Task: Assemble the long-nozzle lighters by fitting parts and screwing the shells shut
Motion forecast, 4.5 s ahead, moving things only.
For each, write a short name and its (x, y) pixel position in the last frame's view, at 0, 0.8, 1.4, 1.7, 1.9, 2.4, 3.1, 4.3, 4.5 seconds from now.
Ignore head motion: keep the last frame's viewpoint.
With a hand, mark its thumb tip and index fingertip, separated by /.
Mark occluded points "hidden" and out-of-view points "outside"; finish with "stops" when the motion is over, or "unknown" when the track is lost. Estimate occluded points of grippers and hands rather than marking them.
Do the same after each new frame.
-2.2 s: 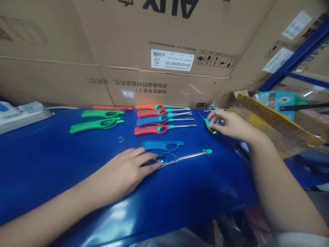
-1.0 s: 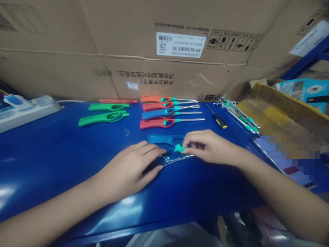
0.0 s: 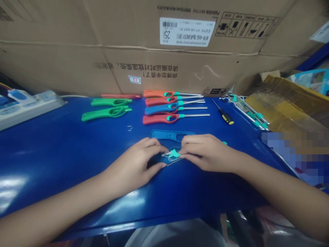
small clear fuel tank: hidden hidden hidden hidden hidden hidden hidden (236, 100) (222, 102)
left hand: (164, 163)/(169, 155) (164, 163)/(173, 150) (161, 164)/(173, 152) (157, 166)/(171, 153) (156, 166)/(172, 152) (158, 166)/(176, 153) (156, 162)/(176, 154) (161, 161)/(176, 153) (167, 156)/(176, 144)
right hand: (183, 156)/(181, 158) (184, 157)/(183, 158) (186, 158)/(182, 158) (183, 161)/(177, 159) (183, 161)/(179, 161) (187, 159)/(185, 156) (237, 112)/(239, 106) (231, 102)/(229, 101) (213, 106)/(210, 104)

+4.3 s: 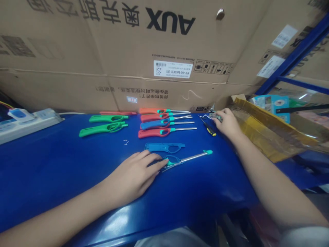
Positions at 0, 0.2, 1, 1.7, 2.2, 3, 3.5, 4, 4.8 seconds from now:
small clear fuel tank: (216, 116) (204, 118) (166, 160) (165, 160) (161, 162) (159, 155) (161, 157) stops
left hand: (156, 171)/(169, 163) (161, 165)/(168, 155) (164, 165)/(169, 161) (162, 166)/(173, 161) (164, 165)/(171, 162) (161, 154)/(161, 157) (162, 157)/(163, 159) stops
right hand: (213, 118)/(211, 117) (197, 122)/(195, 120) (174, 161)/(173, 158) (171, 161)/(169, 157) (171, 157)/(168, 159) (172, 166)/(169, 167) (168, 157)/(169, 156) (168, 157)/(171, 159) (168, 158)/(171, 160)

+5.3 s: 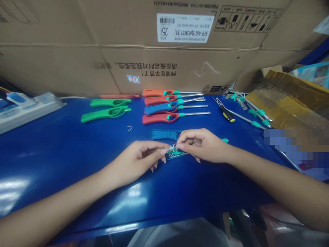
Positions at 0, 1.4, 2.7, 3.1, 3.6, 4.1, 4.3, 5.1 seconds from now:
small clear fuel tank: (170, 148) (171, 150) (171, 148) (171, 148) (171, 147) (171, 148) (171, 147) (162, 154)
left hand: (170, 151)/(173, 151) (170, 153)/(174, 150) (173, 150)/(173, 159) (173, 151)/(173, 160) (173, 148)/(172, 155) (173, 148)/(172, 159) (171, 148)/(172, 150) (162, 156)/(164, 154)
right hand: (177, 148)/(178, 150) (177, 148)/(178, 151) (175, 147)/(178, 148) (175, 147)/(179, 148) (175, 145)/(179, 146) (176, 145)/(178, 146) (176, 146)/(178, 146) (177, 142)/(175, 141)

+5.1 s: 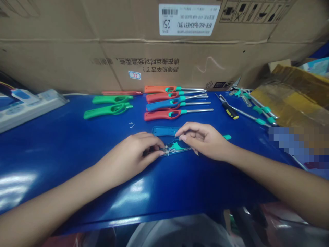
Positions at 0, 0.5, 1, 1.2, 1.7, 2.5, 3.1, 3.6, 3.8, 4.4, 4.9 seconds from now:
left hand: (163, 153)/(166, 151) (161, 156)/(163, 155) (160, 155)/(161, 156) (161, 155)/(160, 157) (161, 155)/(159, 155) (161, 154)/(161, 155) (162, 155)/(161, 155) (163, 155)/(163, 156) (163, 155)/(163, 157) (162, 157)/(165, 159) (163, 156)/(165, 155)
right hand: (179, 138)/(177, 138) (182, 154)/(170, 149) (182, 162)/(168, 150) (182, 162)/(167, 150) (180, 160)/(167, 148) (183, 164)/(168, 152) (179, 151)/(170, 148) (177, 156)/(169, 151) (178, 155)/(169, 149) (179, 155)/(172, 151) (178, 156)/(173, 152)

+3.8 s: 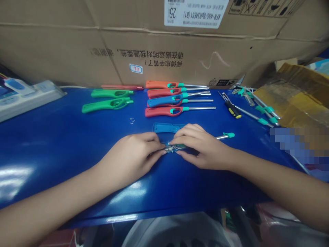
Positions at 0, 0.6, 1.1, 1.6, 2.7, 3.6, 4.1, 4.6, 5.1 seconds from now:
blue lighter body with metal nozzle: (172, 148) (173, 149) (172, 150) (172, 149) (172, 148) (174, 147) (175, 145) (177, 144) (178, 144)
left hand: (164, 152)/(164, 154) (163, 154)/(165, 156) (164, 153)/(166, 152) (165, 154)/(165, 152) (162, 151)/(167, 154) (162, 153)/(166, 153) (160, 150)/(163, 144) (165, 153)/(176, 148) (163, 150)/(176, 145)
right hand: (179, 152)/(170, 146) (180, 153)/(173, 148) (179, 154)/(174, 150) (180, 153)/(174, 149) (182, 154)/(178, 155) (188, 138)/(181, 135) (190, 143)/(187, 142) (188, 145)/(186, 145) (193, 134)/(191, 131)

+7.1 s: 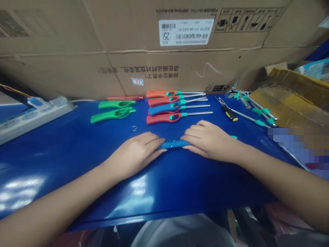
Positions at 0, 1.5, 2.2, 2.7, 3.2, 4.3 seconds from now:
blue lighter body with metal nozzle: (173, 147) (174, 148) (171, 134) (172, 133) (171, 140) (175, 143)
blue half-shell cover: (172, 143) (173, 145) (171, 131) (171, 131) (171, 137) (175, 140)
teal nozzle collar: (234, 137) (234, 137) (211, 123) (203, 123) (190, 134) (196, 134)
left hand: (164, 152)/(166, 142) (169, 155)/(165, 148) (159, 141)/(158, 135) (158, 142)/(158, 134) (164, 147)/(164, 144) (164, 149)/(166, 137)
right hand: (184, 147)/(182, 141) (188, 147)/(184, 144) (201, 132)/(195, 120) (202, 127)/(200, 126) (191, 140)/(187, 135) (196, 137)/(197, 136)

